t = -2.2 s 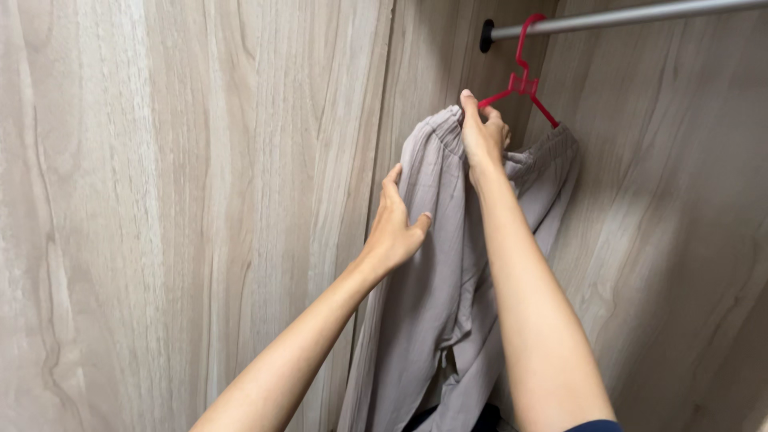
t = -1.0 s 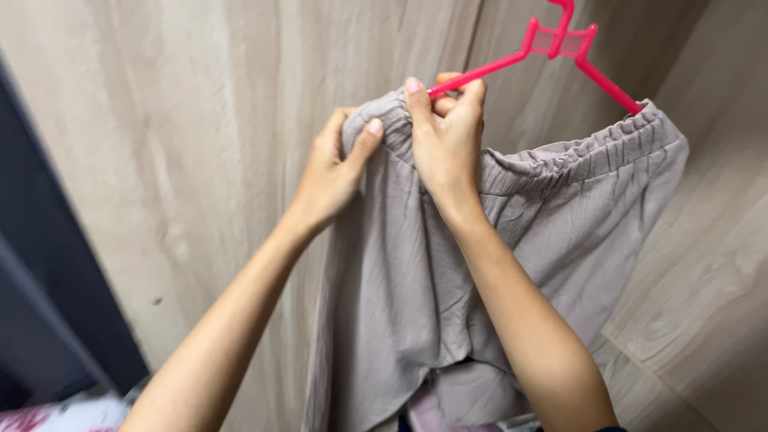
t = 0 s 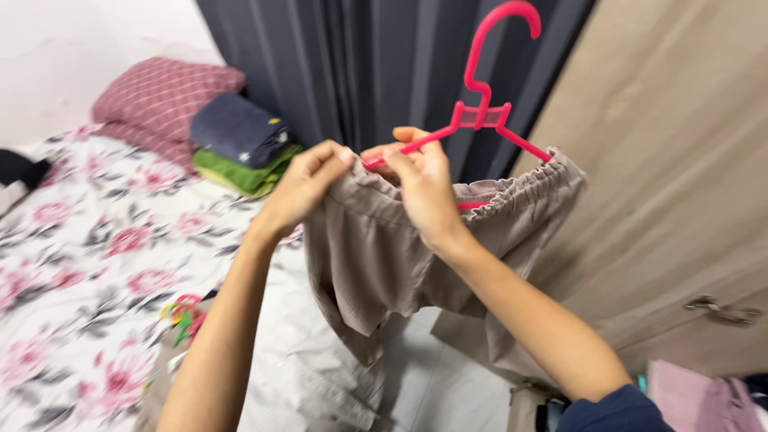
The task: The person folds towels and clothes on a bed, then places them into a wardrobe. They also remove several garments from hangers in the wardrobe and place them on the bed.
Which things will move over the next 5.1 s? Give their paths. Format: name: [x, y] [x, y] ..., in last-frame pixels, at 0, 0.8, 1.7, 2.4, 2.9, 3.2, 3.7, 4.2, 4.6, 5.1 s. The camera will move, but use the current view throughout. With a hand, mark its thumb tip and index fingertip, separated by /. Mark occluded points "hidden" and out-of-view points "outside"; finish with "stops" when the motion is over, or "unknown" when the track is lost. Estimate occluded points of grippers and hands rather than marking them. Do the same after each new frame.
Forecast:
beige shorts on a red hanger: [438, 258] [470, 326] [382, 361] [287, 373] [295, 349] stops
left hand: [350, 154]/[356, 167] [365, 294]/[364, 269] [269, 358]/[280, 351] [173, 357]/[161, 361] [205, 344]/[197, 338] [311, 303]/[316, 295] [497, 352]/[506, 351] [627, 382]/[634, 386] [683, 405]/[690, 409] [702, 428]/[694, 416]
right hand: [392, 146]/[394, 131] [450, 270]/[484, 287] [316, 268]/[330, 271] [207, 290]/[219, 284] [248, 299]/[247, 293] [385, 287]/[380, 283] [618, 408]/[608, 402] [763, 418]/outside [755, 423]/outside outside

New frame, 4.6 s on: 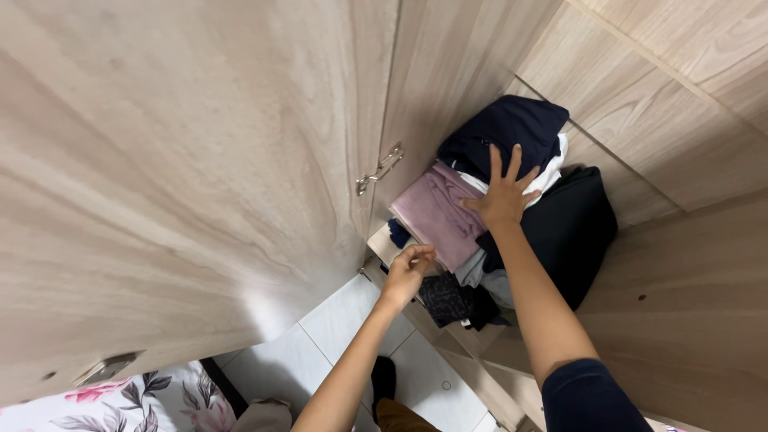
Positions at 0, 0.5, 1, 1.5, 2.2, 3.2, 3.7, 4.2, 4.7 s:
folded stack of navy, white and mauve clothes: [498, 150] [498, 150] [498, 150] [499, 162] [498, 163] [459, 260] [325, 368] outside outside
left hand: [428, 257]/[433, 249] [446, 230]/[435, 220] [461, 175]/[436, 193] [469, 180]/[460, 191] [464, 172]/[468, 177] [329, 293]/[379, 277] outside outside outside
right hand: [461, 207]/[492, 145] [474, 195]/[512, 144] [493, 172]/[529, 151] [520, 157]/[549, 171] [537, 169]/[529, 165] [499, 302]/[478, 290] [371, 415]/[349, 389] outside outside

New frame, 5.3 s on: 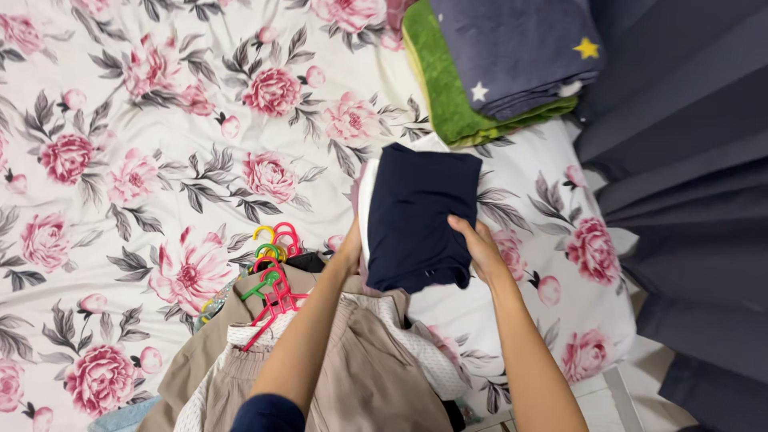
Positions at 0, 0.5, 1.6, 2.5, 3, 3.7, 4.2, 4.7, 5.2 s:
folded stack of navy, white and mauve clothes: [418, 218] [390, 213] [397, 202] stops
left hand: [362, 205]/[382, 206] [386, 240]/[364, 209] outside outside outside outside outside outside outside
right hand: [452, 219]/[445, 213] [419, 220]/[435, 211] outside outside outside outside outside outside outside

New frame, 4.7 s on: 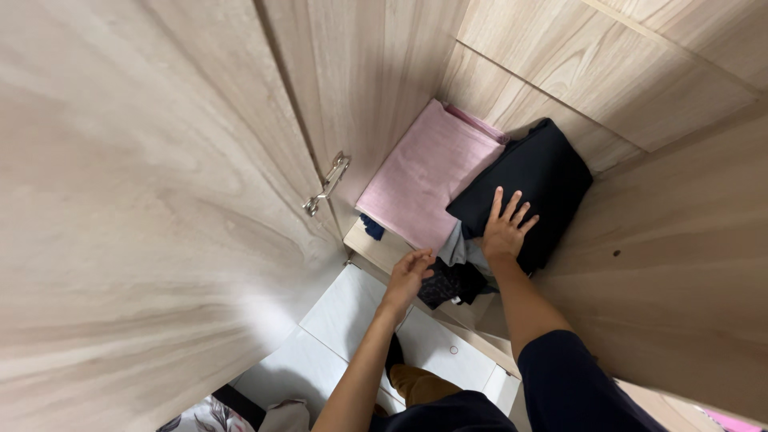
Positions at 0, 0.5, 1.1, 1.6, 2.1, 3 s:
folded black and navy clothes: [526, 192] [534, 181] [553, 188] [417, 344] outside outside
left hand: [426, 256]/[431, 250] [429, 259]/[433, 252] [442, 231]/[445, 217] [358, 318]/[349, 287] outside outside
right hand: [481, 232]/[503, 187] [503, 210]/[508, 183] [573, 204]/[588, 197] [448, 415]/[394, 382] outside outside

